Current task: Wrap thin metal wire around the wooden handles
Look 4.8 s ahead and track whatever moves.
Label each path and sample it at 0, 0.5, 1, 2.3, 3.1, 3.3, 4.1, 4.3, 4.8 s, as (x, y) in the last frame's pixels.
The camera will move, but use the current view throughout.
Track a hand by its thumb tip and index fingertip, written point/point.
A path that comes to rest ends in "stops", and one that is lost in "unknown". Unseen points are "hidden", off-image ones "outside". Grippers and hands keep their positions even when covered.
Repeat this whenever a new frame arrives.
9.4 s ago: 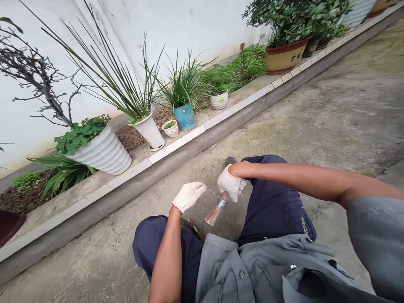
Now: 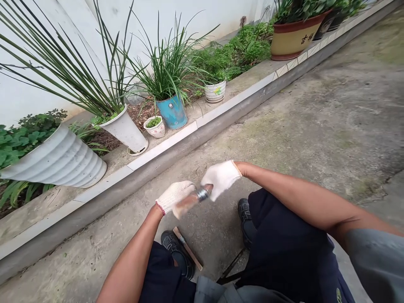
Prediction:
wooden handle with wire coil: (206, 190) (210, 155) (212, 199) (203, 161) (205, 174) (207, 157) (203, 165) (206, 158) (214, 199)
right hand: (213, 201)/(214, 194) (211, 162)/(212, 158) (221, 208)/(220, 200) (201, 171)/(206, 169) (207, 185)/(211, 180) (206, 164)/(210, 162) (205, 175)/(208, 171) (206, 168)/(207, 164) (225, 201)/(223, 196)

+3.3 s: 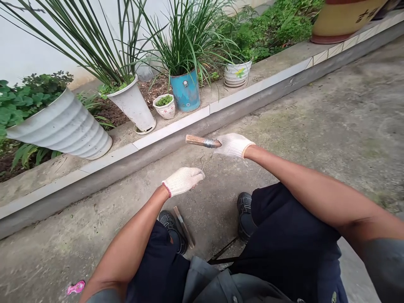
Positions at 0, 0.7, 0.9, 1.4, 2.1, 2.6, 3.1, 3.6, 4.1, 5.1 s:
wooden handle with wire coil: (217, 144) (212, 153) (215, 145) (219, 188) (222, 150) (213, 166) (226, 157) (211, 152) (229, 163) (224, 173)
left hand: (204, 175)/(203, 182) (205, 176)/(200, 185) (203, 177)/(202, 185) (203, 177)/(202, 183) (203, 172)/(200, 180) (205, 175)/(199, 184) (200, 170)/(198, 178) (205, 175)/(204, 183) (199, 171)/(198, 177) (193, 168)/(192, 174)
right hand: (215, 152)/(219, 150) (213, 163)/(216, 159) (214, 156)/(216, 152) (230, 191)/(229, 186) (221, 158)/(222, 155) (215, 177)/(219, 171) (228, 167)/(224, 164) (210, 164)/(215, 162) (233, 171)/(230, 168) (228, 186)/(225, 184)

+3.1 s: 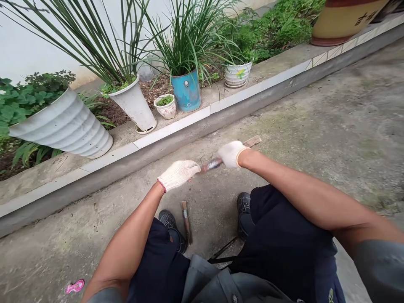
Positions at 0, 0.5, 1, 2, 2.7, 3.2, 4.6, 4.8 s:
wooden handle with wire coil: (226, 157) (212, 151) (230, 162) (225, 172) (225, 156) (211, 166) (218, 140) (227, 164)
right hand: (228, 166)/(225, 164) (211, 163)/(215, 161) (233, 170)/(230, 168) (229, 185)/(226, 183) (224, 163)/(222, 160) (213, 179)/(216, 175) (218, 148)/(221, 146) (230, 173)/(226, 171)

